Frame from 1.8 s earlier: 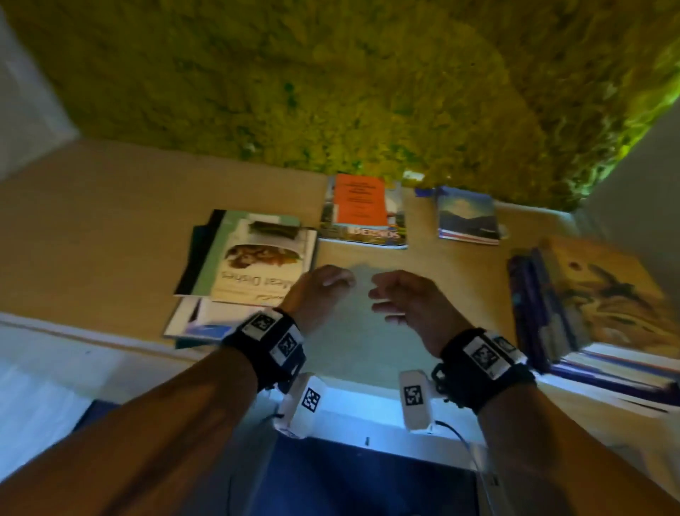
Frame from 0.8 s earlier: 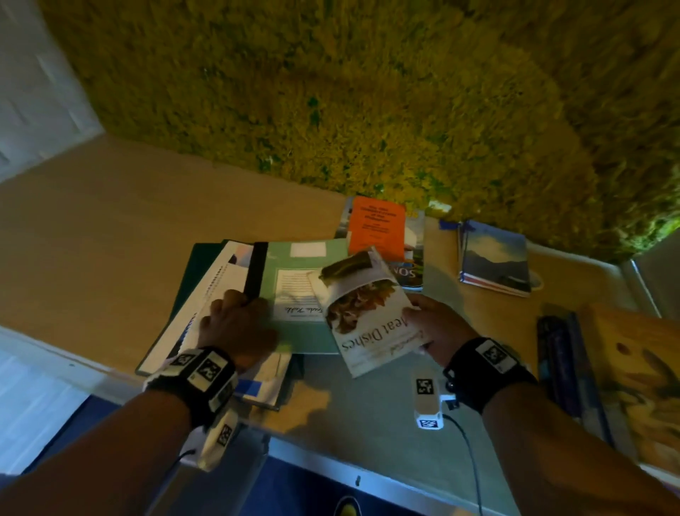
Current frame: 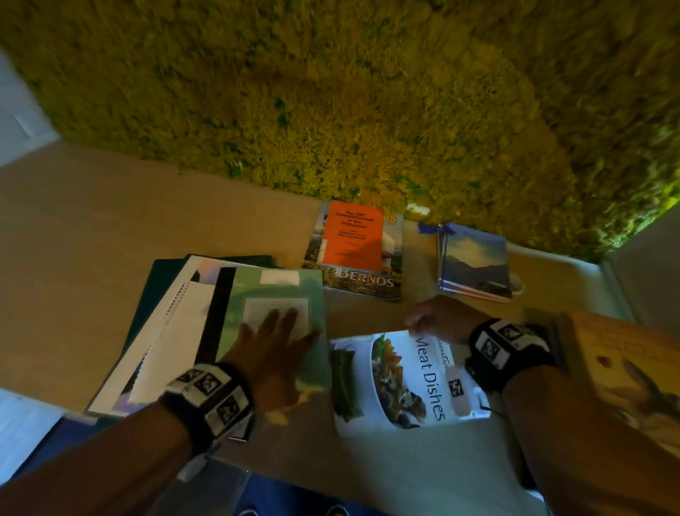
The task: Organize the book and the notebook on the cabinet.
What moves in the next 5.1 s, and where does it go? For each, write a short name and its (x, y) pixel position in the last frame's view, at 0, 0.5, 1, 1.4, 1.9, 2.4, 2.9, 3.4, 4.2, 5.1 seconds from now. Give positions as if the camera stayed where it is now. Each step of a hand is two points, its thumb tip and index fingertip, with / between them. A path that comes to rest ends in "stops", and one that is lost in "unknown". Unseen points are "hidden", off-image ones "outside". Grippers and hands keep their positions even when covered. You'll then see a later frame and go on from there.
Meat Dishes cookbook: (404, 381) (394, 396) (394, 396) (399, 417) (460, 391) (392, 360) (381, 347) (381, 347) hidden hidden
teal Frida Kahlo book with STORA note: (268, 322) (344, 269) (387, 338) (386, 343) (345, 289) (410, 408) (406, 417) (406, 417) (428, 402) (388, 253)
orange constitution booklet: (354, 236) (354, 236) (354, 236) (354, 236) (354, 236) (354, 236) (354, 236) (360, 230) (391, 349) (352, 240)
left hand: (305, 388)/(316, 328) (360, 188)/(380, 155) (360, 355)/(361, 310) (357, 358)/(350, 313) (312, 278)/(313, 264) (371, 340)/(363, 332) (358, 257)/(329, 237) (343, 242)/(340, 239) (366, 342)/(355, 348) (330, 229)/(324, 236)
right hand: (408, 332)/(404, 327) (388, 276)/(382, 260) (430, 359)/(447, 360) (434, 388)/(445, 374) (491, 361)/(491, 351) (420, 322)/(436, 305) (392, 346)/(416, 317) (398, 344)/(434, 311) (426, 348)/(446, 345) (379, 268)/(387, 267)

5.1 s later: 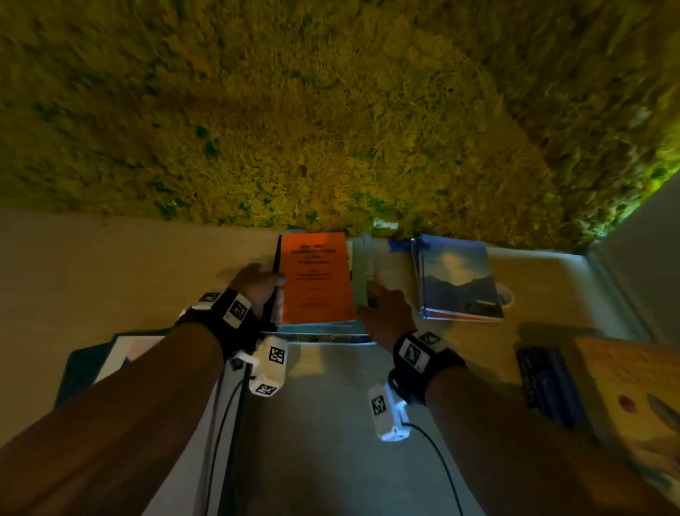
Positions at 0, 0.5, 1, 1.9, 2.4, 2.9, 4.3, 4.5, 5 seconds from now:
teal Frida Kahlo book with STORA note: (358, 289) (363, 286) (362, 273) stops
blue spiral notebook: (202, 447) (202, 447) (136, 493) outside (344, 411) (344, 425) (402, 385) (399, 380) (422, 336)
left hand: (286, 274)/(282, 281) (308, 283)/(282, 291) (155, 427)/(142, 405) (243, 459)/(242, 421) (314, 432)/(325, 425) (322, 421)/(344, 456) (362, 371)/(360, 325) (357, 371)/(366, 340) (356, 328)/(384, 308)
right hand: (351, 306)/(361, 298) (357, 316)/(360, 308) (212, 431)/(229, 432) (349, 456)/(337, 407) (430, 381)/(419, 343) (421, 369)/(419, 331) (455, 341)/(429, 350) (469, 339)/(432, 338) (483, 334)/(459, 326)

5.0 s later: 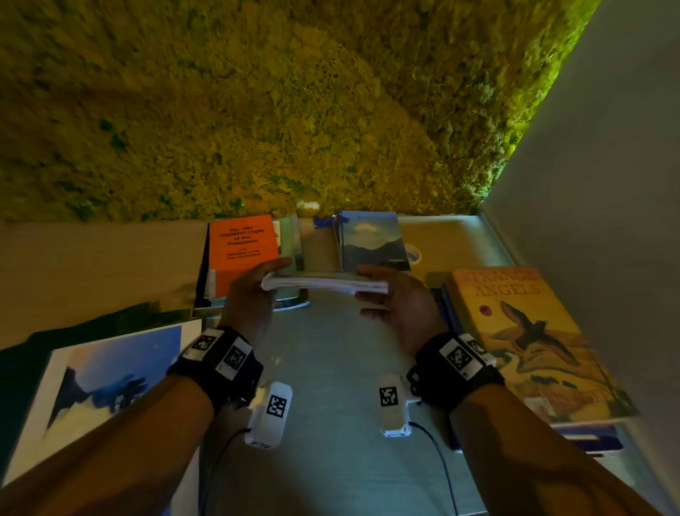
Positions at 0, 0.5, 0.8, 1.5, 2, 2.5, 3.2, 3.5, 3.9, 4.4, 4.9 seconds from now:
blue spiral notebook: (325, 282) (369, 233) (368, 241) stops
green folder with blue poster: (106, 399) (106, 399) (106, 399) (106, 399) (148, 435) (264, 387) (312, 459) stops
green folder with blue poster: (27, 372) (27, 372) (27, 372) (27, 372) (27, 372) (27, 372) (27, 372) (121, 411) (171, 298) (284, 371) (309, 311)
left hand: (274, 287)/(292, 264) (352, 247)/(347, 225) (366, 279)/(360, 254) (284, 319)/(288, 310) (90, 449)/(78, 424) (150, 408)/(151, 379) (66, 446)/(34, 422) (26, 448)/outside (116, 370)/(138, 345) (250, 413)/(249, 393) (249, 337)/(241, 335)
right hand: (377, 275)/(359, 272) (406, 238)/(398, 231) (378, 268)/(391, 254) (285, 299)/(280, 290) (188, 424)/(203, 412) (323, 363)/(314, 366) (172, 429)/(187, 415) (165, 435)/(185, 432) (193, 361)/(208, 359) (331, 404)/(329, 395) (397, 343)/(383, 310)

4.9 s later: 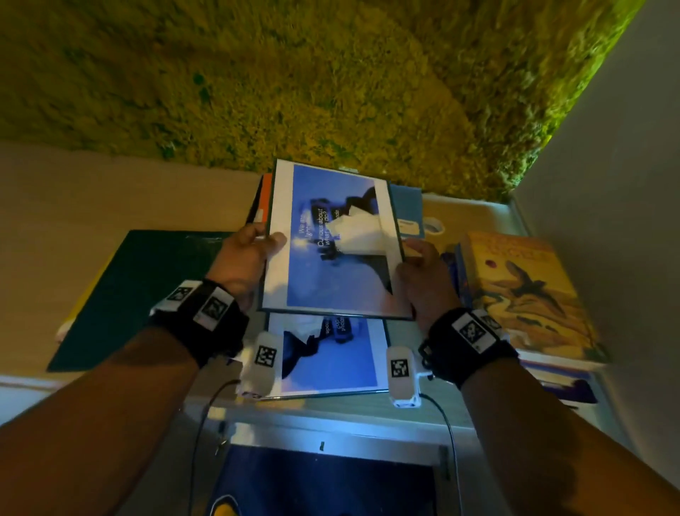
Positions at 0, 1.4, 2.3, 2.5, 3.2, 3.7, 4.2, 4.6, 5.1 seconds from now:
green folder with blue poster: (335, 240) (318, 230) (335, 327) (281, 282) stops
green folder with blue poster: (149, 293) (149, 293) (149, 293) (149, 293) (199, 211) (304, 280) (305, 300) (317, 328) (344, 276)
left hand: (287, 236)/(280, 240) (244, 256)/(247, 224) (291, 307)/(287, 290) (201, 284)/(199, 271) (186, 211)/(220, 231) (272, 280)/(274, 281) (285, 289)/(296, 261) (315, 303)/(320, 292) (260, 276)/(267, 282)
right hand: (403, 270)/(396, 240) (417, 278)/(389, 275) (371, 313)/(378, 328) (260, 309)/(268, 318) (220, 225)/(219, 225) (365, 282)/(377, 272) (382, 252)/(378, 226) (333, 255)/(322, 252) (395, 270)/(387, 270)

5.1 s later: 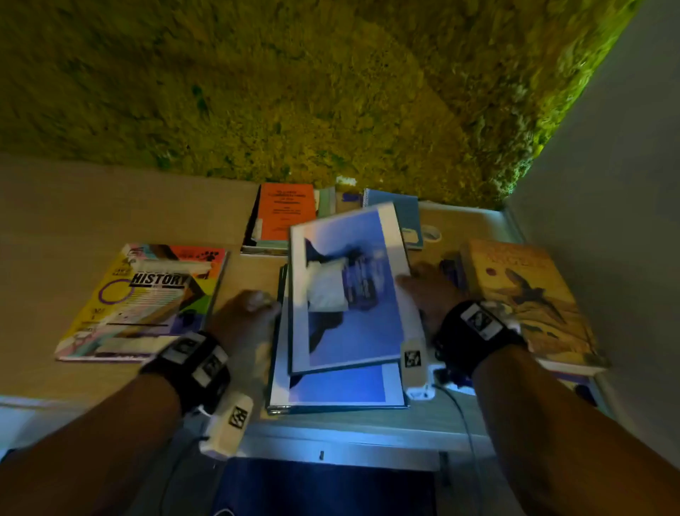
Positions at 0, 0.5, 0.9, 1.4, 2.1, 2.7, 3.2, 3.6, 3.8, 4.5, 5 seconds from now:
green folder with blue poster: (348, 287) (339, 336) (337, 379) stops
rainbow LGBTQ+ History book: (147, 301) (147, 301) (147, 301) (156, 303) (174, 273) (185, 285) (282, 299) (353, 327) (375, 322) (399, 288) (410, 302)
left hand: (264, 288)/(270, 293) (300, 340)/(283, 333) (216, 308)/(210, 308) (120, 301)/(100, 313) (147, 270)/(155, 280) (138, 276)/(178, 271) (229, 249)/(268, 266) (324, 318)/(332, 313) (348, 303)/(352, 293) (369, 276)/(371, 264) (381, 286)/(385, 273)
right hand: (398, 279)/(391, 280) (396, 344)/(401, 334) (269, 309)/(273, 312) (173, 313)/(184, 314) (180, 266)/(207, 263) (221, 289)/(251, 264) (320, 293)/(322, 319) (390, 327)/(395, 343) (405, 329)/(406, 322) (556, 309)/(548, 329) (556, 318)/(535, 333)

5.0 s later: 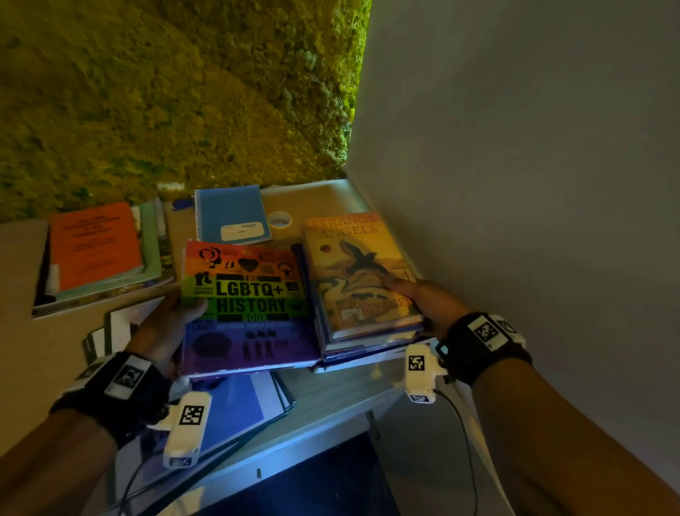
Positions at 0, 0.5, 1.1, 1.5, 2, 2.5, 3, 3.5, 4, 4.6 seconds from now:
rainbow LGBTQ+ History book: (248, 307) (238, 325) (234, 326) (234, 326) (234, 326) (222, 392) (200, 395) (353, 343) (377, 346) (370, 351)
book stack topped by yellow Strange Angels: (359, 275) (359, 275) (353, 276) (250, 285) (207, 296) (216, 292) (213, 286) (348, 245) (369, 260) (356, 266)
left hand: (212, 301)/(217, 284) (241, 299)/(220, 295) (349, 308)/(334, 286) (235, 304)/(233, 290) (167, 276)/(189, 300) (153, 290)/(179, 311) (156, 287)/(182, 302) (314, 245)/(336, 259) (325, 264)/(335, 275) (314, 254)/(330, 256)
right hand: (380, 276)/(379, 290) (380, 283)/(375, 292) (378, 287)/(368, 286) (266, 295)/(264, 298) (246, 302)/(239, 302) (267, 260)/(275, 280) (254, 262)/(251, 278) (386, 231)/(368, 251) (425, 260)/(396, 277) (410, 273)/(396, 264)

